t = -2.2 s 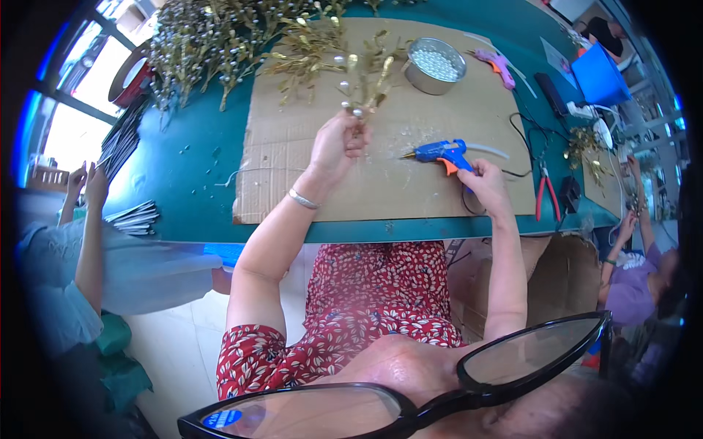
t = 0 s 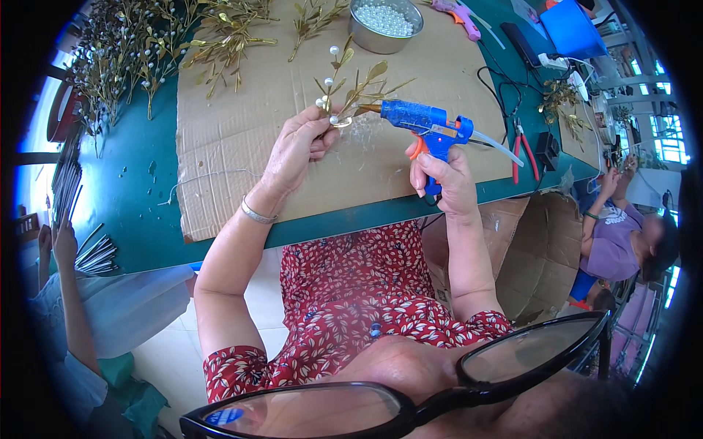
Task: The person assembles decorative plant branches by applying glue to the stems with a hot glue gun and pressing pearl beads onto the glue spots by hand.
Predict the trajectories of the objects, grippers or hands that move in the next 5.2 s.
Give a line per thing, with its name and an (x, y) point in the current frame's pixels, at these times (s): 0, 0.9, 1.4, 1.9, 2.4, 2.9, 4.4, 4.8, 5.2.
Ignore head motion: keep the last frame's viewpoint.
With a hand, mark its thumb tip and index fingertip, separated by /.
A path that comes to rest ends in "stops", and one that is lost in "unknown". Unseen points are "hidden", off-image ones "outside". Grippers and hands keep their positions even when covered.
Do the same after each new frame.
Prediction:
gold leafy branch with pearls: (346, 93) (293, 67) (313, 52) (293, 67) (322, 78) (324, 79) (355, 93) (354, 92) (346, 84)
blue hot glue gun: (426, 120) (412, 120) (397, 126) stops
white pearl bead: hidden hidden hidden hidden (394, 105) (385, 109) (377, 109) (374, 109) (362, 103)
left hand: (322, 121)/(342, 112) (287, 97)/(302, 82) (304, 96)/(317, 86) (292, 105)/(304, 91) (309, 110)/(325, 93) (312, 111)/(325, 96) (332, 115)/(341, 93) (331, 115)/(339, 93) (327, 115)/(338, 98)
right hand: (424, 155)/(411, 152) (432, 134)/(439, 128) (393, 19)/(395, 15) (390, 30)/(381, 22) (397, 109)/(388, 96) (394, 109)/(384, 99) (378, 115)/(379, 102) stops

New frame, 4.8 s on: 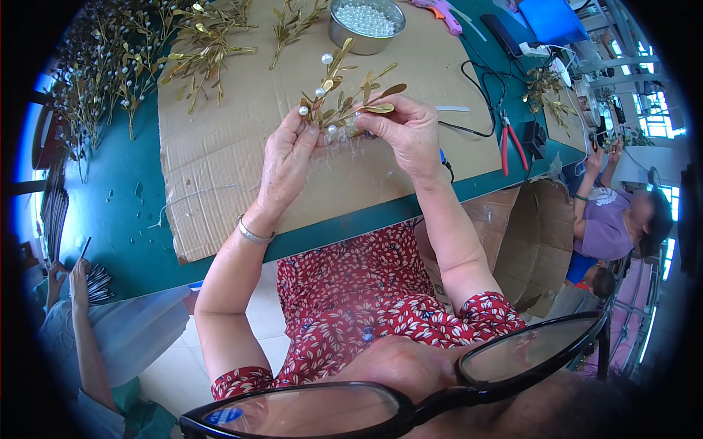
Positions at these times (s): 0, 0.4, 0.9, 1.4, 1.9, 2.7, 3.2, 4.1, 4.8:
gold leafy branch with pearls: (336, 98) (328, 90) (320, 84) (305, 77) (322, 89) stops
blue hot glue gun: (384, 132) (384, 132) (384, 132) (397, 124) (450, 123) (447, 125) (452, 125) (458, 128) (457, 131)
white pearl bead: (358, 114) (345, 108) (340, 100) (327, 88) (343, 104) hidden hidden hidden hidden
left hand: (315, 123)/(322, 100) (311, 123)/(321, 104) (305, 117)/(313, 97) (296, 114)/(306, 96) (303, 119)/(307, 98) (306, 117)/(307, 96) (305, 117)/(306, 95) stops
right hand: (361, 118)/(361, 108) (361, 121)/(361, 108) (348, 126)/(350, 122) (417, 142)/(422, 134) (441, 156)/(429, 142) (439, 157)/(429, 146) (440, 154)/(433, 142) (442, 157)/(436, 150) (438, 157)/(433, 144)

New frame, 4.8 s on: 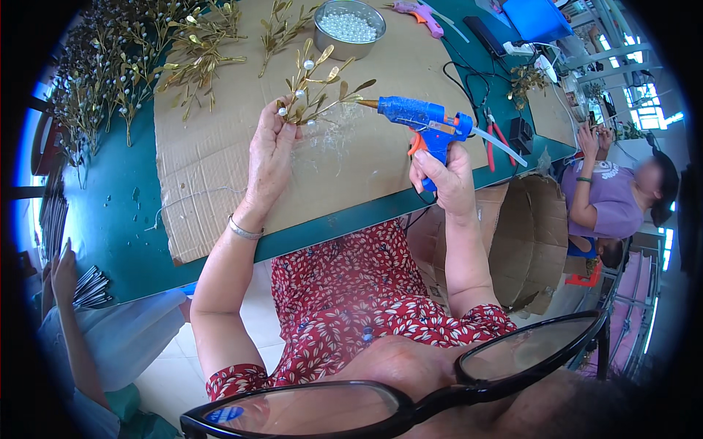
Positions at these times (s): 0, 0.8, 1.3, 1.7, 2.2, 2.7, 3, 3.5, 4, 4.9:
gold leafy branch with pearls: (312, 93) (263, 79) (273, 76) (276, 77) (293, 88) (303, 91) (315, 95) stops
blue hot glue gun: (425, 116) (377, 116) stops
white pearl bead: hidden (283, 77) (294, 81) (299, 79) (315, 92) hidden hidden hidden hidden hidden
white pearl bead: hidden hidden hidden hidden (386, 93) (378, 106) (376, 104) (374, 105) (374, 106) (368, 103)
left hand: (290, 124)/(289, 99) (262, 111)/(267, 99) (267, 112)/(269, 94) (270, 112)/(272, 96) (284, 120)/(287, 98) (292, 123)/(289, 98) (297, 127)/(291, 99) (296, 129)/(291, 98) (291, 125)/(283, 93) (289, 125)/(282, 93)
right hand: (420, 152)/(415, 140) (404, 121)/(404, 118) (344, 32)/(340, 29) (347, 11)/(345, 16) (395, 95)/(379, 83) (383, 114)/(382, 99) (376, 111)/(380, 97) (374, 114)/(376, 99) (374, 115)/(376, 102) (368, 110)/(372, 100)

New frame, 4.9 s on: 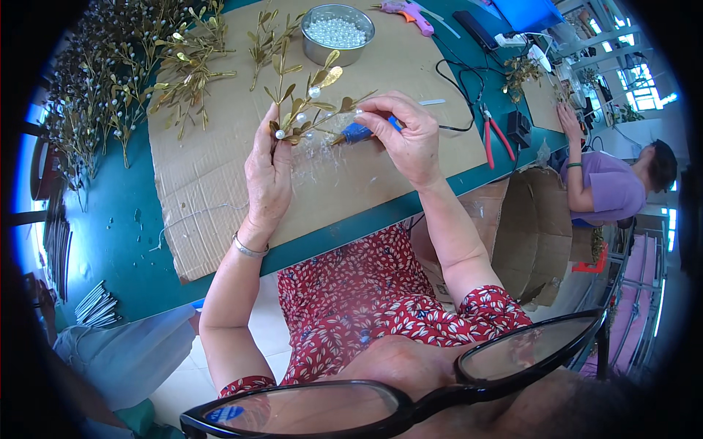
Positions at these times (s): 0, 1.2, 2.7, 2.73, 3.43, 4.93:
gold leafy branch with pearls: (308, 108) (265, 92) (284, 104) (284, 103) (295, 104) (248, 95)
blue hot glue gun: (366, 128) (467, 117) (379, 137) (380, 136) (377, 142) (373, 128)
left hand: (282, 139)/(273, 107) (264, 126)/(281, 114) (282, 132)/(271, 107) (282, 132)/(271, 107) (288, 133)/(281, 110) (257, 125)/(262, 121)
right hand: (360, 119)/(363, 108) (435, 150)/(438, 125) (377, 164)/(372, 159) (376, 164)/(370, 160) (382, 169)/(376, 165) (398, 136)/(393, 132)

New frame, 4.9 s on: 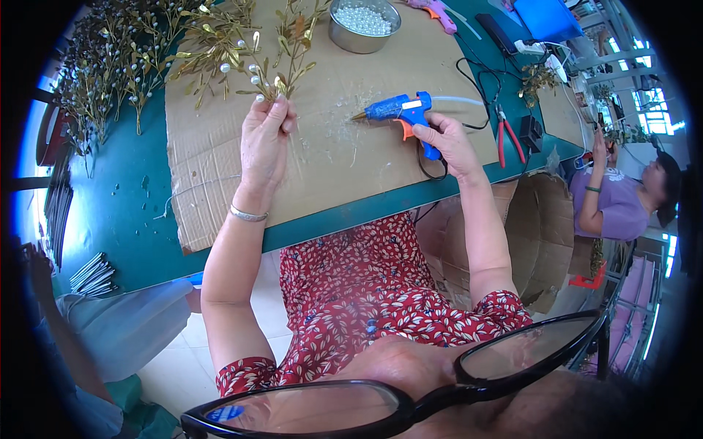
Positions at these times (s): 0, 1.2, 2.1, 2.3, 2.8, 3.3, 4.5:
gold leafy branch with pearls: (274, 69) (273, 71) (291, 76) (292, 77) (314, 87) (324, 87) (301, 73)
white pearl bead: hidden hidden (370, 99) (375, 99) (356, 105) (353, 104) hidden
left hand: (280, 99)/(284, 96) (280, 101)/(284, 102) (297, 106)/(300, 107) (298, 106)/(300, 105) (315, 114)/(313, 99) (317, 119)/(312, 97) (286, 99)/(305, 105)
right hand: (417, 126)/(411, 122) (370, 28)/(364, 28) (380, 98)/(370, 95) (384, 101)/(376, 96) (356, 113)/(359, 99) (355, 110)/(360, 95) (410, 134)/(417, 123)

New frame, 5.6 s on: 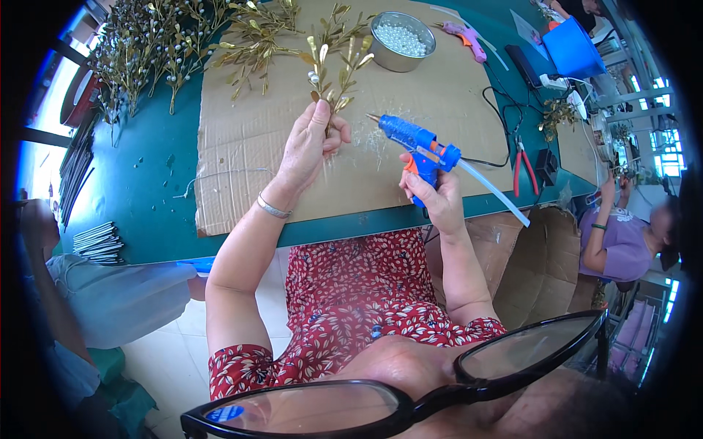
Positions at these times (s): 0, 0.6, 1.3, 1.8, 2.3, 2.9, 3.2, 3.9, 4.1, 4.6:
gold leafy branch with pearls: (332, 75) (342, 80) (346, 81) (346, 82) (347, 83) (315, 72) (321, 68) stops
blue hot glue gun: (417, 140) (409, 137) (410, 133) (409, 131) (424, 127) (441, 123) (418, 125) stops
left hand: (322, 101)/(345, 106) (332, 103)/(340, 118) (336, 106)/(344, 112) (334, 105)/(346, 110) (336, 106)/(345, 113) (313, 95)/(321, 109) stops

